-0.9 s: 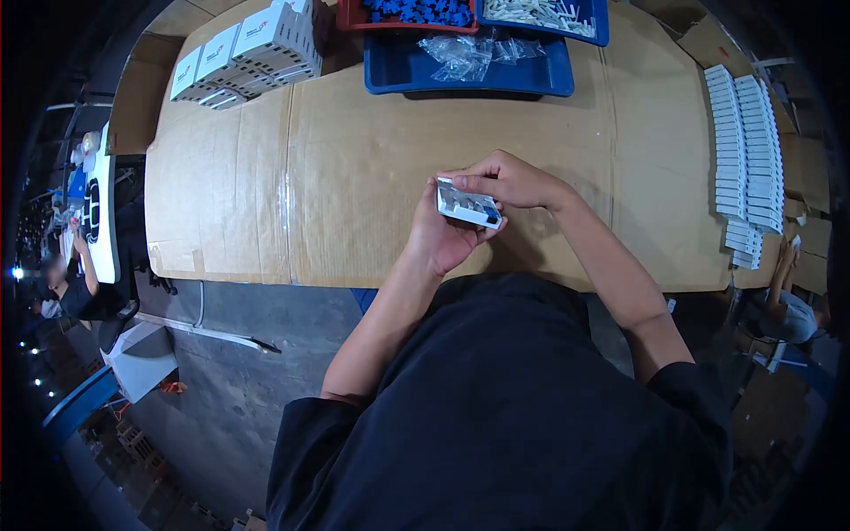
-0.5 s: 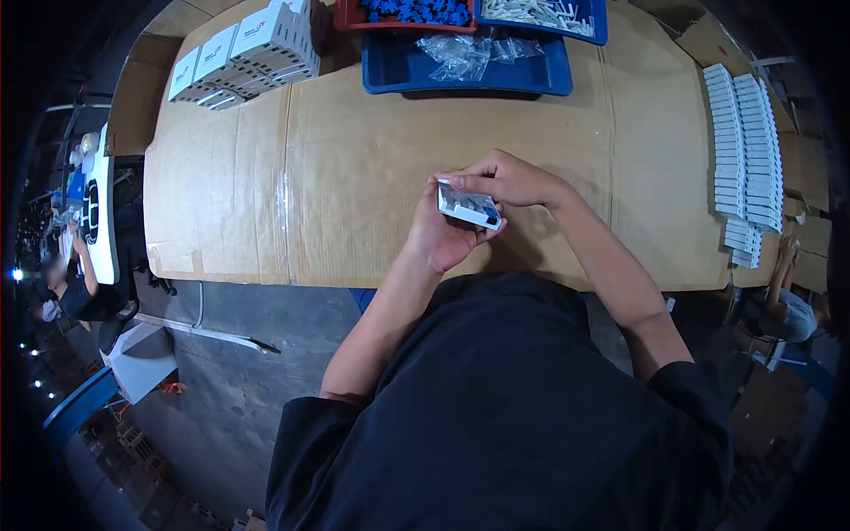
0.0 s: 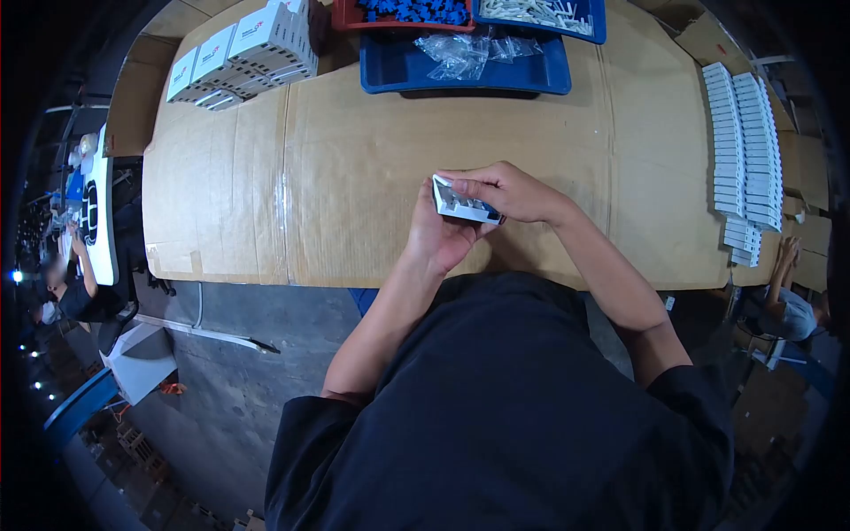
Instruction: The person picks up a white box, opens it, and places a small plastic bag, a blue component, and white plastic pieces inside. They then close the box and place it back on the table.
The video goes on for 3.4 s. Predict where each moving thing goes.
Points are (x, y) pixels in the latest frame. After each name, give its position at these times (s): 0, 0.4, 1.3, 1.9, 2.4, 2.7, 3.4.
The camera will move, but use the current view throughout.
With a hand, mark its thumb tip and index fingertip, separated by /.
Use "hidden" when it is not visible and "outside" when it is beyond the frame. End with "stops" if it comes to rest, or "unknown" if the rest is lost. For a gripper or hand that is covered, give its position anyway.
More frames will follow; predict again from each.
small white box: (464, 200) (458, 200) (476, 172) (497, 159) (499, 170) (499, 173) (473, 182)
left hand: (430, 177)/(473, 175) (421, 168)/(468, 162) (476, 191)/(462, 142) (483, 180)/(476, 144) (483, 195)/(476, 157) (484, 198)/(478, 157) (481, 199)/(477, 168)
right hand: (455, 188)/(441, 179) (465, 208)/(443, 172) (495, 196)/(490, 165) (511, 184)/(508, 140) (509, 199)/(510, 154) (509, 202)/(511, 161) (491, 197)/(488, 157)

